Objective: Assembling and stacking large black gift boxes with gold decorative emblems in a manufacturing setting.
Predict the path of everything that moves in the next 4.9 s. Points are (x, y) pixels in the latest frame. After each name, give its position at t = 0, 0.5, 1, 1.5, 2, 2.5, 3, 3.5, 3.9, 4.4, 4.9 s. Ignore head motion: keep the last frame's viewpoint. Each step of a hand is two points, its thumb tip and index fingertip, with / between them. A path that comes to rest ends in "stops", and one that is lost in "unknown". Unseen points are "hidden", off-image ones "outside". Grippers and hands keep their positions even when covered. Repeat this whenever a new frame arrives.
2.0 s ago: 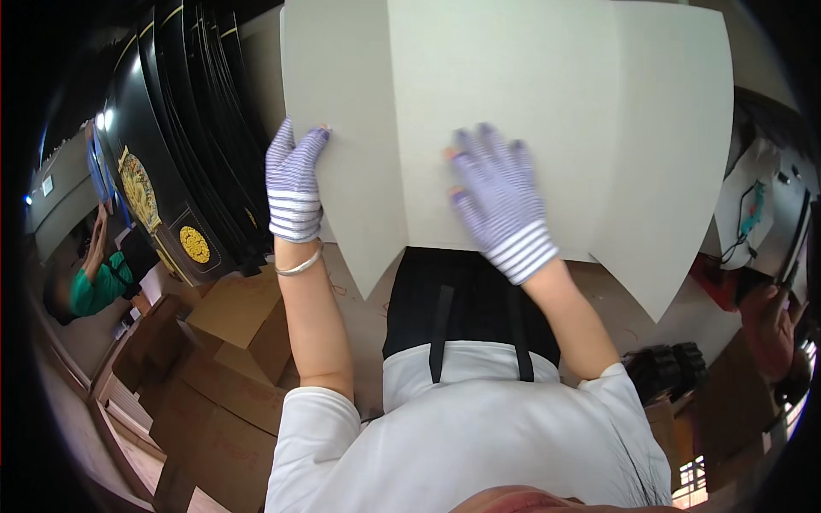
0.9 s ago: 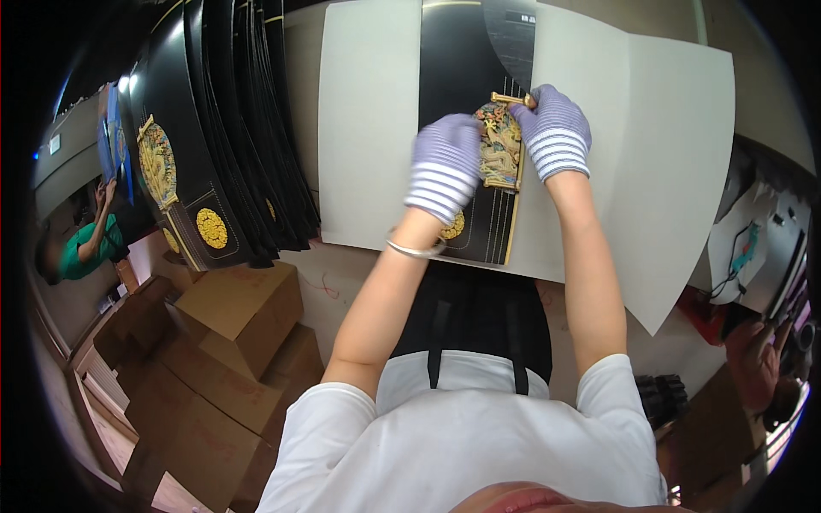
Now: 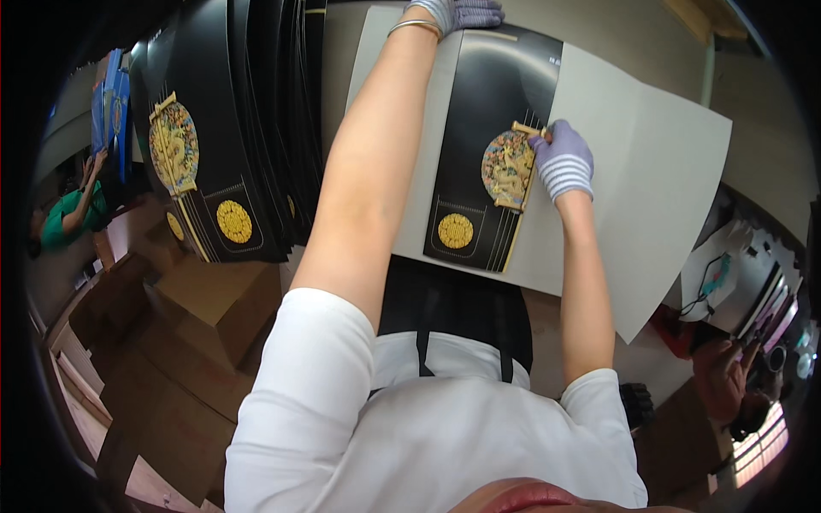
black gift box sheet with gold emblem and white back: (539, 167) (531, 159) (536, 148) (526, 190) (526, 192) (528, 197) (534, 196) (539, 200) (540, 197) (536, 193) (544, 146)
left hand: outside (438, 145)/(447, 151) (414, 268)/(423, 271) (481, 215)/(491, 186) (492, 215)/(497, 194) (494, 216)/(504, 196) (492, 220)/(503, 204) (508, 194)/(514, 174) (512, 238)/(515, 185) (509, 240)/(513, 182) (499, 225)/(510, 167)
right hand: (533, 138)/(550, 138) (532, 118)/(553, 121) (539, 115)/(559, 110) (537, 122)/(551, 121) (539, 181)/(552, 170) (535, 162)/(545, 155) (553, 117)/(548, 121) (555, 112)/(553, 108) (545, 182)/(552, 175) (543, 181)/(551, 170) (532, 190)/(556, 193)

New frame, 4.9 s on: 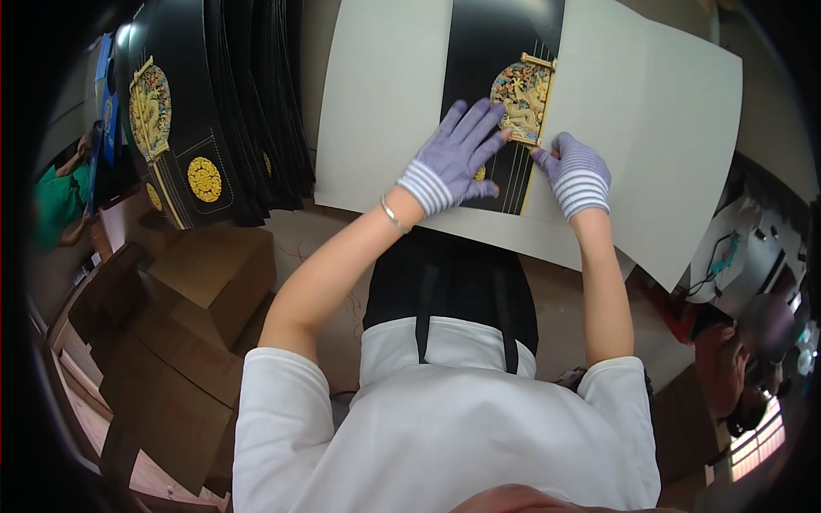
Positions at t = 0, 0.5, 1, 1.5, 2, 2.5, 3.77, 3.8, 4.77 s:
black gift box sheet with gold emblem and white back: (545, 105) (543, 109) (538, 106) (537, 100) (532, 116) (544, 114) (548, 114) (548, 115) (543, 110)
left hand: (499, 188)/(510, 126) (510, 17)/outside (517, 77)/(547, 39) (490, 179)/(514, 148) (510, 123)/(518, 96) (517, 130)/(531, 108) (513, 147)/(532, 115) (514, 146)/(531, 116) (514, 142)/(542, 118)
right hand: (534, 152)/(559, 157) (532, 158)/(554, 163) (528, 154)/(552, 159) (526, 148)/(551, 152) (620, 166)/(623, 158) (668, 134)/(665, 113) (553, 104)/(585, 77) (553, 103)/(586, 76) (553, 112)/(579, 84)

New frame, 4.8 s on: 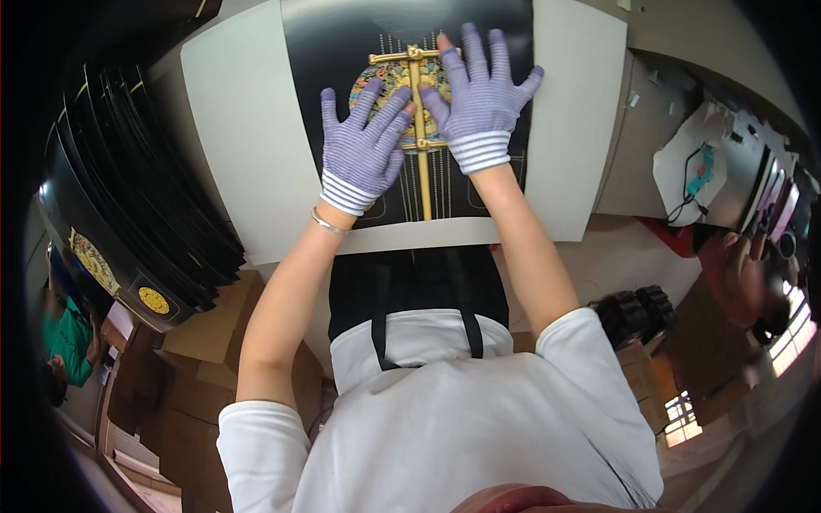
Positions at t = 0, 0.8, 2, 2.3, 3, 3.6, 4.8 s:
black gift box sheet with gold emblem and white back: (417, 92) (407, 100) (116, 244) (133, 184) (110, 269) stops
black gift box sheet with gold emblem and white back: (254, 135) (254, 135) (254, 135) (254, 135) (405, 117) (437, 136) (420, 129)
left hand: (393, 142)/(411, 106) (385, 143)/(408, 108) (132, 308)/(116, 299) (111, 275)/(103, 272) (383, 200)/(358, 160) (260, 203)/(242, 181) (236, 199)/(241, 150)
right hand: (425, 91)/(442, 48) outside (239, 307)/(217, 273) (410, 176)/(402, 150) (593, 223)/(620, 201) (622, 222)/(643, 183) (625, 205)/(620, 146)

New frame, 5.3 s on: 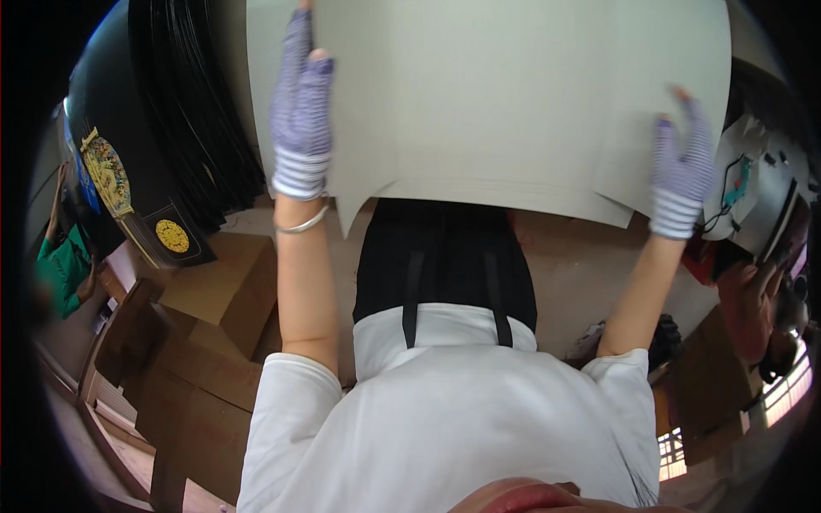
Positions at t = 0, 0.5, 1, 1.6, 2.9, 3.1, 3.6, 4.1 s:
black gift box sheet with gold emblem and white back: (494, 90) (528, 118) (529, 115) (526, 116) (525, 23) (522, 38) (524, 60) (524, 81)
left hand: (340, 55)/(315, 9) (506, 76)/(495, 11) (505, 122)/(512, 77) (503, 122)/(513, 75) outside (488, 75)/(506, 20) (485, 105)/(492, 66) (482, 86)/(489, 49)
right hand: (661, 118)/(675, 94) (518, 135)/(525, 118) (519, 128)/(537, 113) (516, 125)/(538, 108) (500, 175)/(526, 141) (501, 168)/(526, 134) (747, 148)/(733, 131) (530, 85)/(580, 36)

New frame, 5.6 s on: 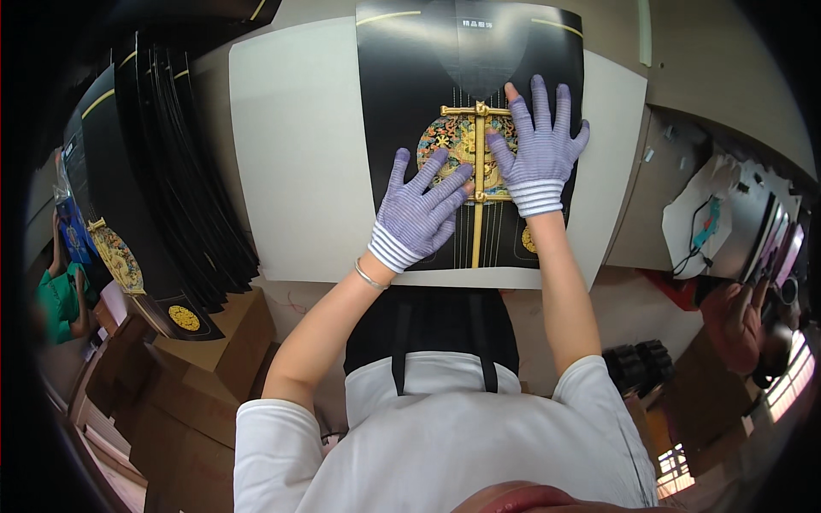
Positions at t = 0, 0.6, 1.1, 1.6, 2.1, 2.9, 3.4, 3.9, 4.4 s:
black gift box sheet with gold emblem and white back: (477, 144) (484, 128) (507, 129) (548, 50) (612, 182) hidden outside (443, 272) hidden
left hand: (448, 213)/(465, 186) (448, 216)/(466, 189) (458, 170)/(478, 135) (458, 181)/(474, 141) (454, 163)/(472, 130) (405, 240)/(417, 206) (384, 224)/(392, 203) (393, 187)/(386, 175) (163, 293)/(146, 278)
right hand: (489, 129)/(509, 87) (490, 130)/(509, 88) (487, 188)/(499, 140) (506, 24)/outside (498, 161)/(499, 109) outside outside (559, 198)/(564, 193) (316, 269)/(303, 240)

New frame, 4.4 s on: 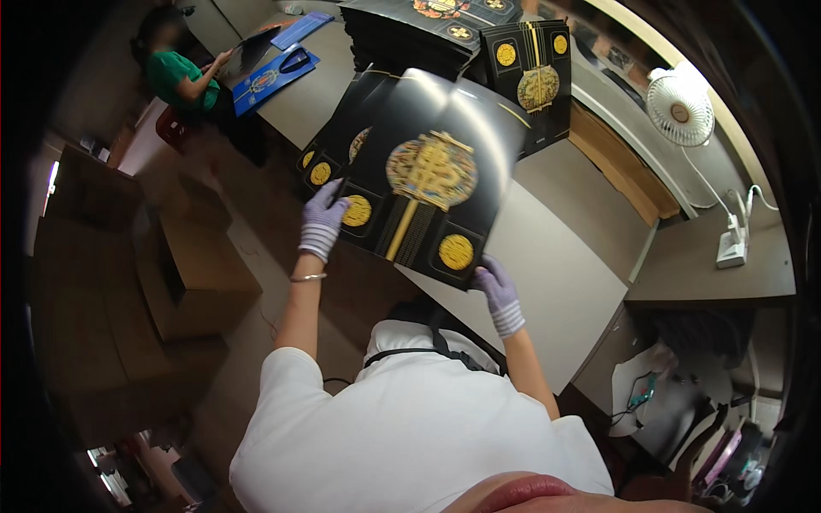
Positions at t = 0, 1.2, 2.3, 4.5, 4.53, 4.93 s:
black gift box sheet with gold emblem and white back: (430, 173) (392, 158) (461, 190) stops
black gift box sheet with gold emblem and white back: (558, 276) (558, 276) (558, 276) (538, 294) (538, 293) (549, 304)
left hand: (347, 202)/(341, 183) (386, 158)/(380, 161) (341, 246)/(340, 238) (448, 304)/(450, 277) (448, 304)/(449, 278) (460, 296)/(456, 285)
right hand: (476, 270)/(472, 258) (429, 253)/(431, 251) (578, 351)/(586, 350) (557, 335)/(577, 324) (547, 332)/(568, 319) (511, 344)/(517, 327)

